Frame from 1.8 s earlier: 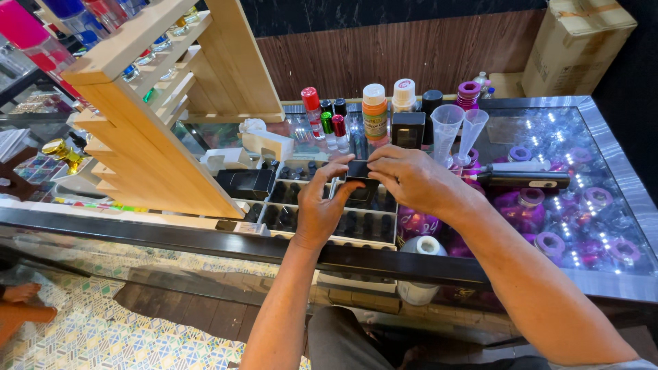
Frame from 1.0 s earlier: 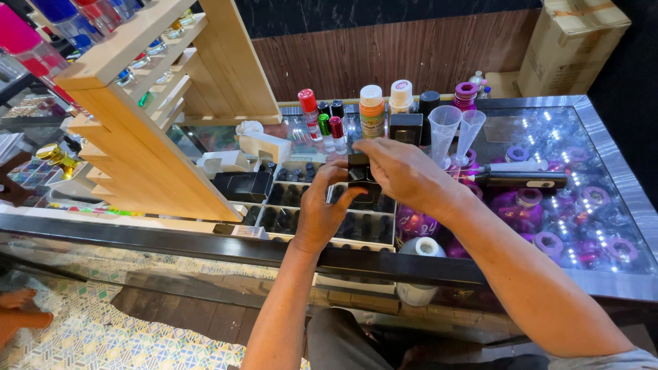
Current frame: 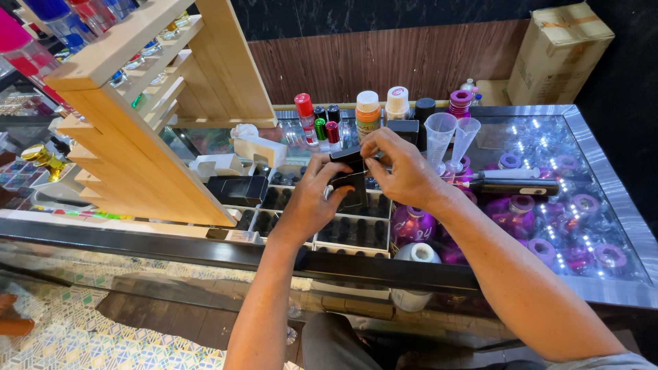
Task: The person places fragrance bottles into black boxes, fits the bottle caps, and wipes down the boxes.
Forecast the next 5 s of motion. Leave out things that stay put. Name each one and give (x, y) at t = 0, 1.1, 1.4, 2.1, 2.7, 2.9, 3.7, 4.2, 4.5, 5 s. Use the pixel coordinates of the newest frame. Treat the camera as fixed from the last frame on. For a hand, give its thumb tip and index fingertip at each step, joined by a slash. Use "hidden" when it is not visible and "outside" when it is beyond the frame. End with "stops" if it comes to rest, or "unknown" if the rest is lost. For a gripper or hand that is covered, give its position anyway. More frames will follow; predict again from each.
black perfume box: (350, 179) (322, 170) (316, 166) (315, 166) (318, 167) (323, 170) (339, 155) (341, 161) (342, 162) (341, 154)
clear perfume bottle with black cap: (334, 119) (334, 119) (336, 126) (345, 140) (354, 172) (357, 176) (366, 172) (368, 170) (369, 170) (357, 174)
left hand: (352, 187)/(350, 167) (332, 179)/(308, 157) (326, 176)/(300, 156) (323, 176)/(296, 155) (323, 175)/(299, 151) (328, 177)/(305, 150) (339, 155)/(319, 126) (344, 163)/(319, 144) (342, 165)/(333, 151) (343, 166)/(328, 135)
right hand: (366, 160)/(363, 155) (335, 106)/(334, 99) (334, 115)/(333, 105) (347, 118)/(344, 120) (355, 149)/(357, 151) (356, 158)/(355, 153) (366, 165)/(352, 146) (368, 162)/(355, 143) (373, 162)/(358, 142) (367, 159)/(354, 146)

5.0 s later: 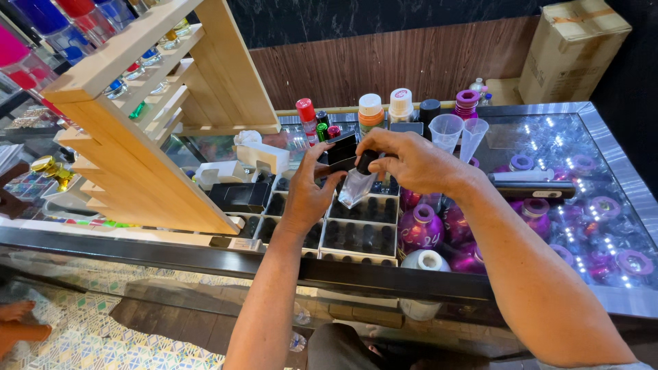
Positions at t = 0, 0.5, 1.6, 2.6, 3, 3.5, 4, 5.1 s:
clear perfume bottle with black cap: (358, 182) (353, 142) (347, 160) hidden hidden hidden hidden hidden
left hand: (346, 172)/(330, 141) (348, 179)/(328, 145) (348, 176)/(336, 146) (348, 175)/(339, 154) (348, 176)/(331, 143) (351, 177)/(326, 152) (350, 176)/(329, 152) (350, 176)/(332, 150)
right hand: (370, 165)/(356, 152) (371, 134)/(364, 114) (343, 159)/(344, 153) (344, 161)/(348, 166) (347, 154)/(349, 156) (370, 141)/(366, 138) (360, 150)/(352, 134) (357, 141)/(353, 131)

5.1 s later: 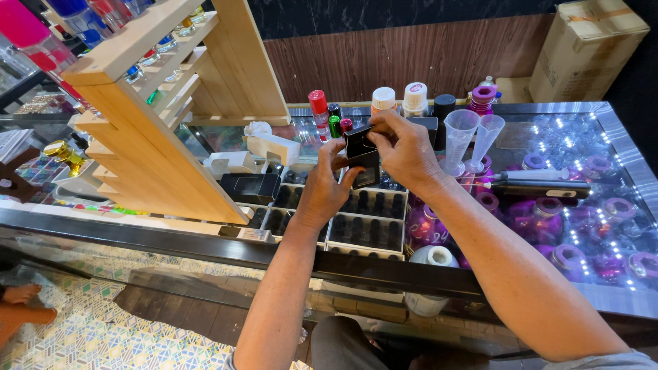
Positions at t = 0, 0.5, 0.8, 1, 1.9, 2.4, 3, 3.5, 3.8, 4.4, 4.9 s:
black perfume box: (362, 159) (362, 161) (362, 165) (363, 165) (355, 160) (366, 162) (384, 141) (388, 140) (390, 140) (393, 139) (401, 140)
black perfume box: (428, 129) (428, 129) (428, 129) (428, 129) (428, 129) (428, 129) (428, 129) (428, 129) (428, 129) (428, 129) (443, 137)
narrow clear measuring cup: (485, 140) (485, 140) (485, 140) (485, 140) (485, 140) (485, 140) (485, 140) (485, 140) (485, 140) (492, 136) (526, 131)
left hand: (363, 169)/(345, 142) (360, 169)/(353, 150) (360, 168)/(350, 149) (361, 168)/(347, 147) (357, 166)/(354, 148) (363, 166)/(357, 139) (375, 148)/(376, 121) (382, 147)/(382, 120) (383, 146)/(384, 118) (385, 147)/(387, 117) (392, 148)/(393, 117)
right hand: (370, 134)/(367, 123) (369, 132)/(367, 128) (368, 139)/(362, 139) (369, 141)/(364, 142) (359, 163)/(363, 162) (301, 248)/(299, 241) (301, 252)/(295, 248) (306, 247)/(296, 239) (394, 130)/(378, 129) (471, 148)/(477, 112) (508, 137)/(506, 111)

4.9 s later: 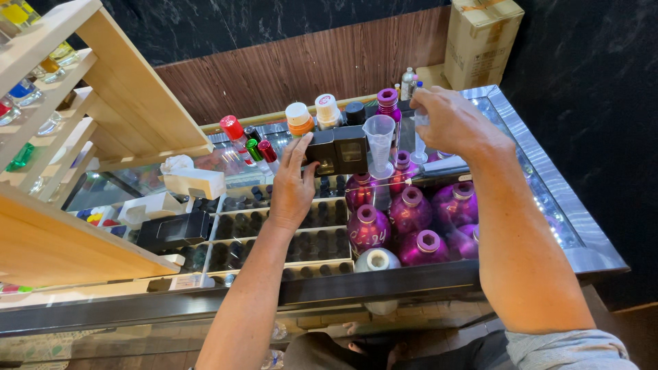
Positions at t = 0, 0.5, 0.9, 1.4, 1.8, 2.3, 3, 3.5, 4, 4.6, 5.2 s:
black perfume box: (322, 153) (325, 153) (325, 153) (331, 152) (340, 150) (343, 149) stops
black perfume box: (351, 150) (354, 149) (355, 149) (362, 149) (371, 148) (375, 147) stops
wide clear measuring cup: (379, 144) (386, 144) (388, 143) (403, 138) (408, 135) (410, 134) (415, 123) (415, 122) (415, 122) (415, 116) (417, 116)
narrow clear measuring cup: (421, 134) (416, 150) (416, 150) (416, 150) (416, 150) (416, 150) (416, 150) (437, 122) (442, 115) stops
left hand: (316, 162)/(308, 132) (321, 165)/(301, 133) (324, 168)/(313, 161) (332, 166)/(318, 157) (336, 169)/(325, 155) (340, 165)/(329, 154) (343, 168)/(329, 155) (347, 174)/(328, 153) (346, 172)/(329, 151) (342, 170)/(330, 152) (343, 170)/(330, 158)
right hand: (419, 133)/(413, 109) (411, 128)/(408, 93) (380, 146)/(377, 116) (398, 138)/(398, 109) (408, 133)/(397, 106) (409, 133)/(399, 106) (407, 127)/(408, 91) (440, 125)/(440, 92) (423, 130)/(418, 64) (415, 120)/(410, 79) (388, 142)/(380, 121)

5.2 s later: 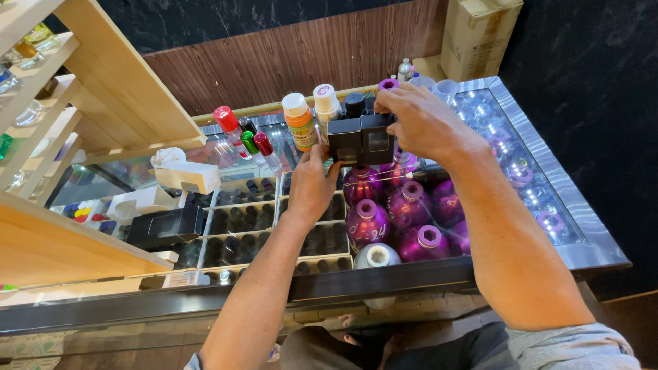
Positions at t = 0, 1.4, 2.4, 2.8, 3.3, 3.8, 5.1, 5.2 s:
black perfume box: (167, 226) (167, 226) (177, 229) (254, 220) (283, 202) (246, 220) (252, 219) (251, 219)
left hand: (341, 164)/(327, 151) (339, 175)/(324, 167) (212, 226)/(206, 209) (235, 209)/(231, 182) (282, 208)/(269, 182) (257, 234)/(221, 203) (260, 236)/(233, 200) (261, 235)/(232, 200)
right hand: (388, 135)/(380, 114) (342, 132)/(347, 116) (330, 147)/(333, 144) (301, 193)/(290, 176) (296, 219)/(270, 164) (292, 155)/(279, 150) (262, 119)/(251, 98) (266, 120)/(253, 100)

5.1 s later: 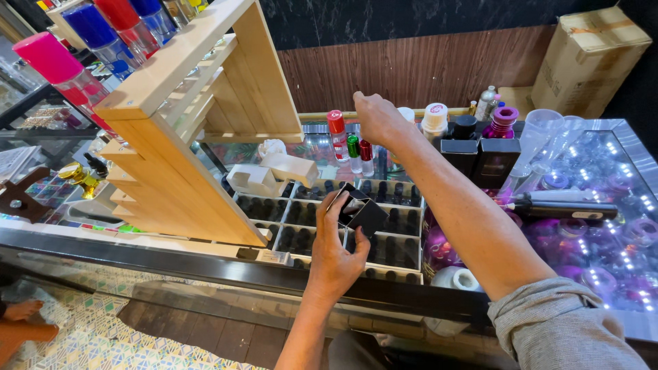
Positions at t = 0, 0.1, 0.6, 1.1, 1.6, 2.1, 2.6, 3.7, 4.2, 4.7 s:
black perfume box: (361, 212) (361, 212) (359, 214) (373, 185) (399, 178) (399, 186) (400, 184) (387, 177) stops
clear perfume bottle with black cap: hidden hidden (383, 166) (413, 187) (440, 188) (439, 191) (442, 189) (438, 188) (430, 197) (433, 196)
left hand: (357, 229)/(346, 191) (357, 228)/(345, 191) (355, 227)/(338, 190) (365, 195)/(358, 154) (393, 190)/(389, 148) (391, 193)/(382, 168) (391, 194)/(382, 166) (377, 189)/(349, 145) (407, 210)/(400, 195) (424, 207)/(417, 182)
right hand: (364, 125)/(357, 105) (367, 126)/(359, 107) (371, 141)/(364, 123) (411, 165)/(398, 138) (429, 174)/(420, 166) (430, 183)/(419, 169) (439, 181)/(421, 161) (430, 183)/(416, 160) (423, 191)/(406, 167) (424, 183)/(410, 181)

